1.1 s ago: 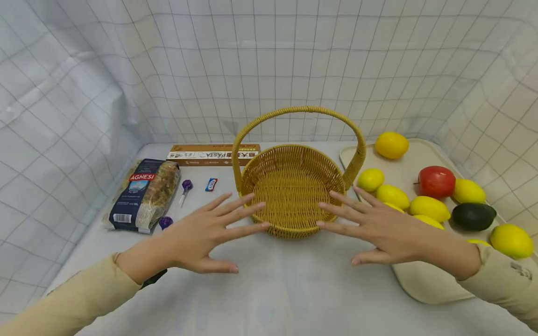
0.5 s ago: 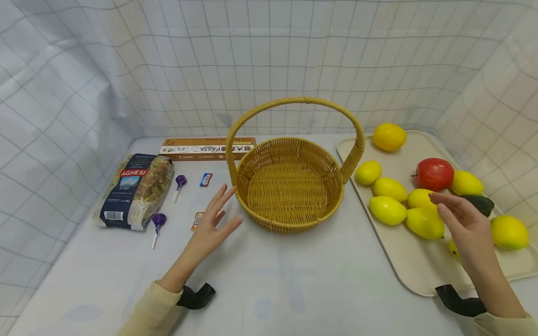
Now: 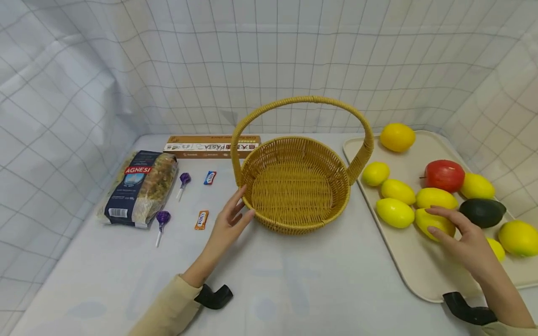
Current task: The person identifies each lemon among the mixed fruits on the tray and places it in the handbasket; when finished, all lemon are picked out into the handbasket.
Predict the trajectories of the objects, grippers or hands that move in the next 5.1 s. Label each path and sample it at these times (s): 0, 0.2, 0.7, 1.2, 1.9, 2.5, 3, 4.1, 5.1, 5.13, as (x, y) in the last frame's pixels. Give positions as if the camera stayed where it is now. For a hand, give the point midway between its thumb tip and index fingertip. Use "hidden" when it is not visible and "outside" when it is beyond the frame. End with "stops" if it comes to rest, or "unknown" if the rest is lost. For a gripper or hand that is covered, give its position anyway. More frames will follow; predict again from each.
yellow lemon: (434, 224) (435, 222) (437, 219) (322, 200) (273, 210) (266, 175) stops
yellow lemon: (395, 213) (395, 213) (395, 213) (395, 213) (395, 213) (395, 213) (391, 214) (286, 213) (274, 196) (274, 196)
yellow lemon: (398, 192) (398, 192) (398, 192) (398, 192) (398, 192) (398, 192) (398, 192) (398, 192) (396, 219) (395, 220)
right hand: (418, 216) (417, 218) (417, 215) (311, 201) (260, 207) (383, 199) (379, 214) (277, 213) (393, 214) (391, 215)

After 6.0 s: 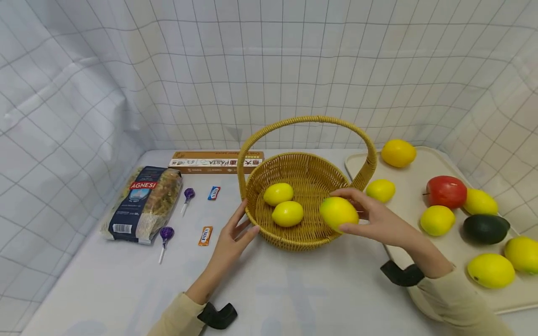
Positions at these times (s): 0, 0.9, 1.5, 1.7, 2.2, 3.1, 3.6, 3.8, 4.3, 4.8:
yellow lemon: (339, 214) (284, 224) (271, 219) stops
yellow lemon: (437, 220) (437, 220) (437, 220) (437, 220) (401, 216) (337, 209) (302, 218) (302, 219) (310, 210) (310, 210)
right hand: (327, 212) (270, 222) (302, 212) (391, 201) unknown

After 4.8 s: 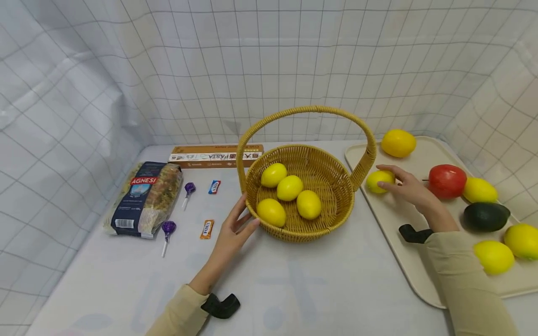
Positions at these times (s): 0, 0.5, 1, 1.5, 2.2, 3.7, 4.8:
yellow lemon: (380, 181) (383, 191) (354, 209) (300, 212) (296, 200) (300, 186) (300, 186)
yellow lemon: (492, 257) (492, 257) (492, 257) (492, 257) (492, 257) (420, 238) (295, 206)
right hand: (369, 173) (372, 187) (342, 206) (287, 210) (293, 195) (402, 233) (280, 203)

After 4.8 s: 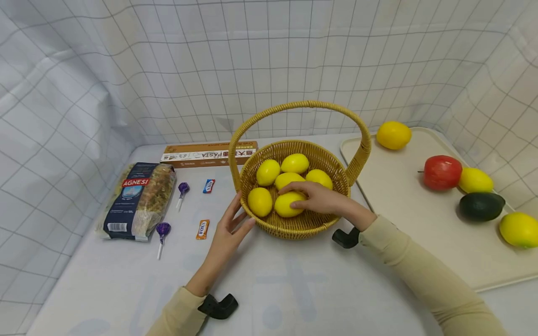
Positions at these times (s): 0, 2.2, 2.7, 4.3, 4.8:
yellow lemon: (475, 181) (484, 157) (325, 197) (308, 218) (308, 218)
right hand: (276, 201) (479, 155) (318, 191) unknown

